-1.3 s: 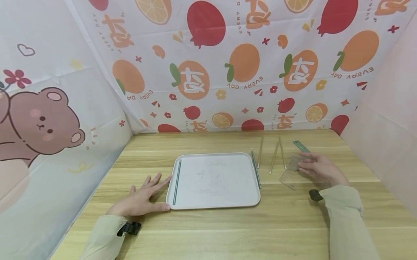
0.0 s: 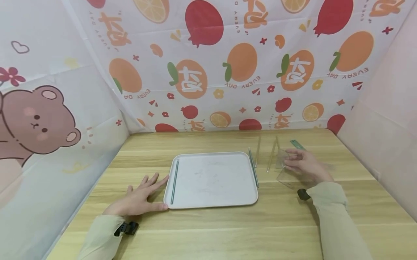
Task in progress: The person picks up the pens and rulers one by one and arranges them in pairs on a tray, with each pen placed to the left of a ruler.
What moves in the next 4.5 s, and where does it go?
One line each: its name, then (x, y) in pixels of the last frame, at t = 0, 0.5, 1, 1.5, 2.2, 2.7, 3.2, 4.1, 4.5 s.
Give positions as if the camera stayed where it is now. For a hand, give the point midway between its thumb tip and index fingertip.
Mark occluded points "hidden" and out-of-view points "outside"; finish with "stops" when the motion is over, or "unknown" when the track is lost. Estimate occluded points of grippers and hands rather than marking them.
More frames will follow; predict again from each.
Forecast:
clear plastic protractor: (281, 160) (276, 161) (271, 161) (265, 160) (255, 159) (249, 161) (244, 163) (233, 166) (225, 168)
right hand: (275, 156) (270, 158) (265, 158) (259, 157) (248, 156) (242, 156) (237, 157) (224, 160) (217, 163)

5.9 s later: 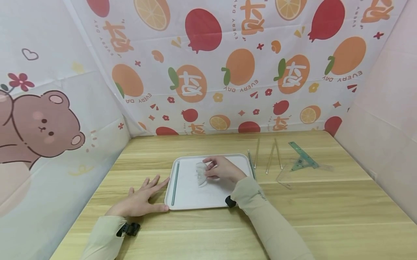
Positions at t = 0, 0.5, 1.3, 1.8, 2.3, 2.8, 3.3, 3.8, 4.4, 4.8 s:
clear plastic protractor: (201, 174) (196, 176) (189, 178) (184, 180) (183, 181) (183, 184) stops
right hand: (192, 170) (187, 172) (179, 175) (175, 177) (174, 179) (174, 180) (175, 180) (177, 180) (181, 177) (185, 176)

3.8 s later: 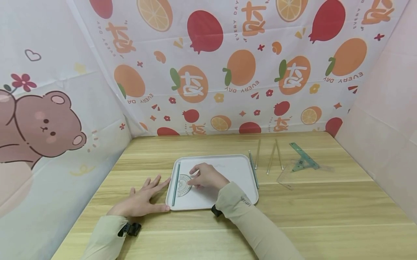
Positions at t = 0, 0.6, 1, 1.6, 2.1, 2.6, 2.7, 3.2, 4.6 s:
right hand: (178, 180) (182, 177) (186, 176) (193, 171) (199, 169) (207, 167) (208, 166) (218, 163) (238, 161)

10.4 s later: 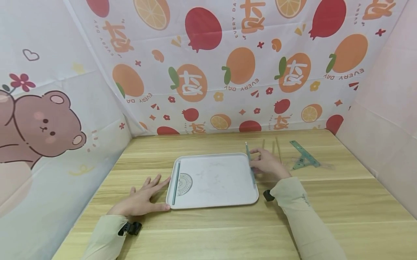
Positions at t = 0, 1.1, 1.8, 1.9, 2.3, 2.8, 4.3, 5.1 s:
green pencil: (251, 165) (244, 166) (238, 167) (237, 167) (233, 168) (227, 171) (206, 179) (197, 181)
right hand: (239, 159) (232, 158) (226, 161) (225, 161) (220, 162) (214, 164) (192, 174) (185, 178)

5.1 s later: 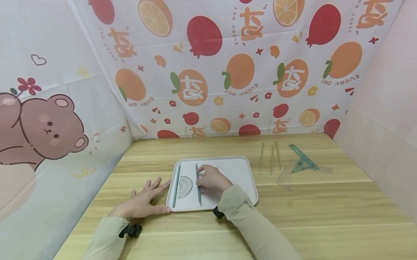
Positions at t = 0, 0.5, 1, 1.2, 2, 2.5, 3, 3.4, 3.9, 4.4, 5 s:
right hand: (185, 180) (183, 180) (182, 180) (184, 180) (198, 171) (212, 166) (225, 162) (233, 158) (248, 154) (261, 151) (273, 149)

